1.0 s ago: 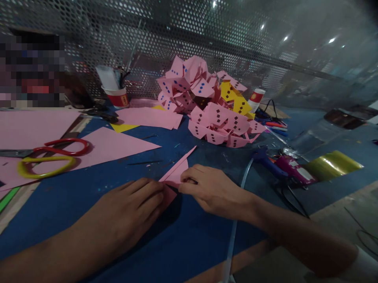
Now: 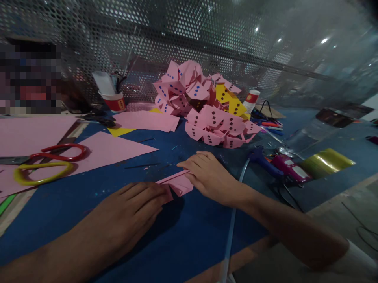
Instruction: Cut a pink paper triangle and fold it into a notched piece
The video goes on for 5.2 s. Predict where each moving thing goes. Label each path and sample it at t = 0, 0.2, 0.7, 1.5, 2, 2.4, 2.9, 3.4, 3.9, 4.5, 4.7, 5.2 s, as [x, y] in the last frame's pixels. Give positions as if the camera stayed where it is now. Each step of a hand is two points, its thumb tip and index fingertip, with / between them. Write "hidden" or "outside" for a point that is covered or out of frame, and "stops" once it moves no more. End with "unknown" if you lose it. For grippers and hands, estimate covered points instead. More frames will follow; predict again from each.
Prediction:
folded pink paper piece: [169, 184] [171, 183] [172, 181] [170, 196] stops
left hand: [157, 206]/[172, 200] [153, 204]/[170, 198] [148, 203]/[168, 193] [149, 200]/[163, 194] [156, 192]/[164, 188] [155, 199]/[167, 192] [161, 191]/[166, 190] [164, 187]/[162, 188] [163, 185]/[162, 187] [161, 186]/[158, 188] stops
right hand: [189, 174]/[177, 167] [187, 175]/[183, 173] [185, 179]/[180, 179] [188, 172]/[182, 174] [177, 190]/[172, 189] [177, 191]/[172, 189] [176, 192]/[173, 191] [175, 186]/[174, 190] [169, 189]/[173, 190] [172, 184]/[175, 188] stops

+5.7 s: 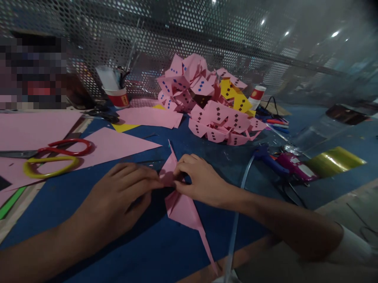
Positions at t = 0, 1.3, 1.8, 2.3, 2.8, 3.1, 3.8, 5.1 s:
left hand: [152, 189]/[167, 188] [149, 204]/[169, 197] [150, 203]/[167, 195] [149, 199]/[171, 191] [150, 198]/[170, 191] [151, 194]/[171, 190] [166, 180]/[167, 187] [159, 182]/[168, 182]

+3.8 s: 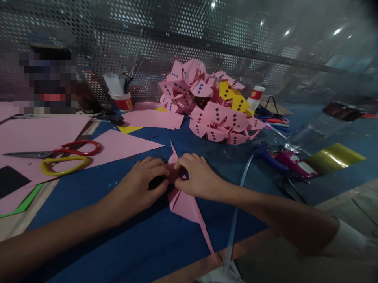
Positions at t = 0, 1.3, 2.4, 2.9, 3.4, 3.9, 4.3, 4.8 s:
left hand: [169, 177]/[169, 184] [163, 179]/[170, 179] [162, 189]/[172, 197] [156, 195]/[172, 199] stops

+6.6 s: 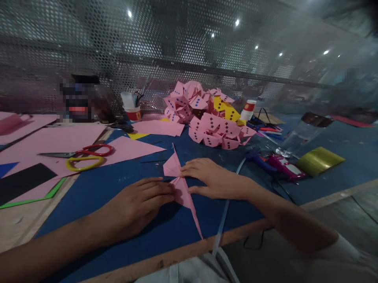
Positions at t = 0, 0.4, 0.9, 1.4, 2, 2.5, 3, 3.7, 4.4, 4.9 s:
folded pink paper piece: [178, 178] [179, 173] [179, 171] [177, 172] [175, 169] [191, 160] [186, 173] [176, 159] stops
left hand: [160, 201]/[178, 199] [163, 198]/[179, 193] [186, 227]/[197, 213] [183, 216]/[192, 220] [177, 210]/[184, 214] [162, 192]/[159, 162] [175, 179]/[170, 180] [163, 166]/[160, 167] stops
right hand: [188, 193]/[179, 178] [187, 185]/[180, 174] [188, 179]/[177, 172] [186, 183]/[177, 175] [185, 181]/[176, 174] [194, 159]/[187, 158] [182, 167]/[176, 163] [199, 144]/[196, 155] [198, 147]/[195, 154] [195, 155]/[194, 156]

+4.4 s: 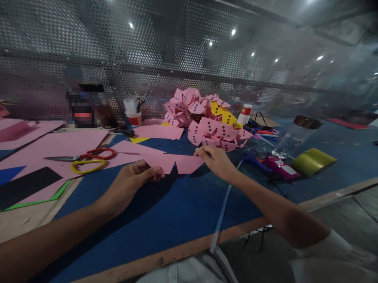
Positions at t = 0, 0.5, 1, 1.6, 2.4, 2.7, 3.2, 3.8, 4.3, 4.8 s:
folded pink paper piece: [175, 160] [175, 160] [173, 159] [172, 171] [173, 183] [175, 183] [175, 180] stops
left hand: [163, 168]/[162, 171] [163, 169]/[161, 171] [160, 164]/[159, 165] [162, 188]/[173, 176] [167, 195]/[169, 195] [171, 200]/[172, 197] [172, 203]/[177, 198] [170, 204]/[179, 206] [170, 198]/[178, 201] [170, 199]/[178, 201]
right hand: [196, 150]/[194, 157] [194, 157]/[192, 159] [192, 157]/[191, 157] [191, 161]/[182, 152] [180, 207]/[177, 198] [181, 198]/[183, 198] [187, 206]/[185, 201] [183, 204]/[184, 200] [181, 199]/[186, 201] [182, 196]/[188, 198]

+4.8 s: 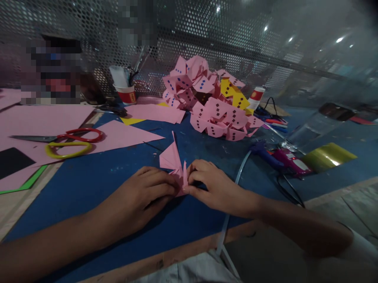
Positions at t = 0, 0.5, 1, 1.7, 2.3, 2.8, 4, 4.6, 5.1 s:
left hand: [170, 193]/[179, 196] [173, 193]/[179, 195] [171, 195]/[184, 195] [173, 198]/[185, 195] stops
right hand: [184, 189]/[190, 191] [185, 187]/[190, 188] [186, 186]/[189, 186] [187, 184]/[190, 184] [187, 184]/[190, 183] [187, 185]/[189, 182] [187, 183]/[189, 181] [188, 176]/[188, 177] [184, 173]/[186, 174]

